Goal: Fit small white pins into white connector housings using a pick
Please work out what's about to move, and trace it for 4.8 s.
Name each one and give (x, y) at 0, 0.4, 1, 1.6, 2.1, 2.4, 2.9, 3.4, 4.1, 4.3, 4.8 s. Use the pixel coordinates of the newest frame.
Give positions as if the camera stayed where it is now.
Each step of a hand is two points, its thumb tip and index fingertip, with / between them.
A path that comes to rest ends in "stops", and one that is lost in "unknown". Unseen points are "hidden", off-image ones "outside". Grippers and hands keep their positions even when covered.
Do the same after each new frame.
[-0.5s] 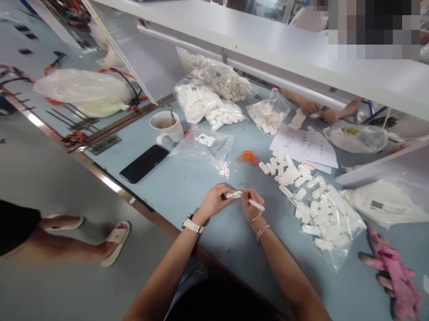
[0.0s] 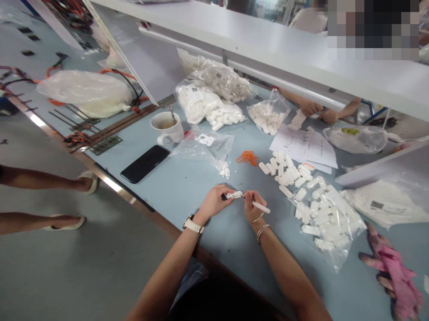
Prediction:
white-handled pick: (259, 206) (258, 205) (259, 208) (256, 206) (258, 211) (257, 209) (256, 207) (259, 208) (250, 209) (254, 207) (257, 205)
right hand: (248, 192)/(245, 198) (246, 191)/(244, 198) (247, 193)/(244, 199) (244, 191)/(242, 199) (247, 194)/(243, 198) (246, 193)/(242, 197) (245, 191)/(243, 198) (247, 193)/(243, 197) (238, 193)/(238, 199) (242, 193)/(240, 199) (244, 191)/(243, 198)

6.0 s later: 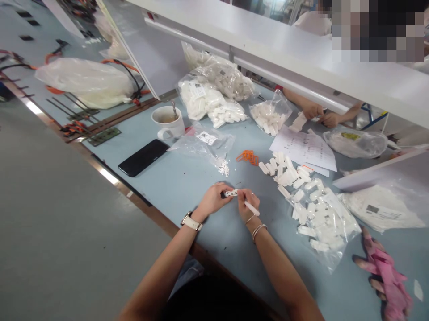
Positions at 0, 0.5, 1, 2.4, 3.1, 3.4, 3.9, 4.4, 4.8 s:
right hand: (240, 192)/(237, 196) (242, 191)/(239, 197) (242, 193)/(240, 198) (235, 193)/(235, 198) (240, 192)/(239, 197) (240, 191)/(238, 196) (231, 195)/(232, 200) (242, 192)/(239, 196) (236, 193)/(236, 198)

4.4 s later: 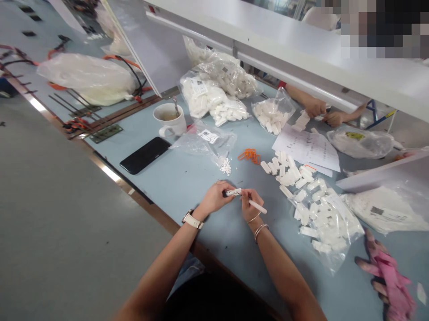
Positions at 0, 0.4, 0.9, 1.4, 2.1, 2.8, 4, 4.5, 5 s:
white-handled pick: (257, 206) (249, 207) (254, 206) (248, 205) (253, 198) (254, 195) (253, 195) stops
right hand: (243, 191)/(241, 195) (237, 192)/(237, 197) (241, 192)/(239, 196) (234, 191)/(236, 197) (239, 185)/(240, 194) (236, 187)/(237, 193) stops

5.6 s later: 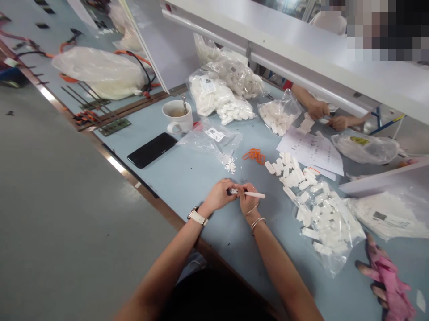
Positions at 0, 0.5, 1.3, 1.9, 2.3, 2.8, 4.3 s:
white-handled pick: (253, 194) (248, 195) (255, 194) (248, 195) (254, 195) (245, 198) (249, 195)

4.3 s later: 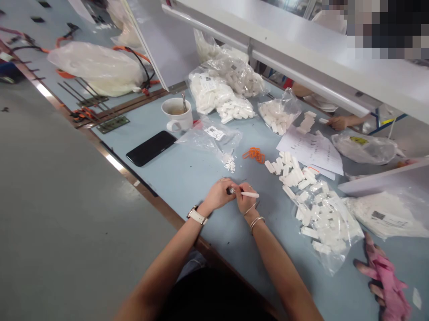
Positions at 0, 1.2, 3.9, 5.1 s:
white-handled pick: (249, 194) (256, 201) (241, 246) (272, 224)
left hand: (236, 193)/(237, 192) (236, 191)/(238, 187) (297, 238)/(296, 226) (251, 207)/(257, 194)
right hand: (236, 185)/(238, 192) (239, 194)/(239, 199) (223, 232)/(222, 228) (257, 216)/(249, 221)

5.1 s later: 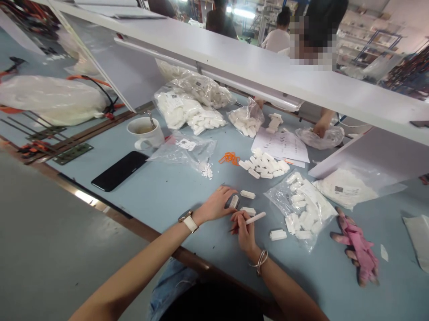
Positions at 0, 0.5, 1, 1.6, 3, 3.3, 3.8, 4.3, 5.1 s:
white-handled pick: (254, 218) (270, 201) (247, 213) (232, 216) (230, 216) stops
white connector housing: (234, 202) (224, 197) (218, 196) stops
left hand: (234, 208)/(238, 195) (224, 200)/(225, 188) (219, 201)/(221, 188) (209, 192)/(212, 186) (209, 195)/(209, 199) (212, 196)/(212, 201) stops
right hand: (239, 214)/(233, 222) (260, 193)/(252, 195) (240, 196)/(238, 197) (225, 201)/(226, 208) (226, 202)/(222, 204) stops

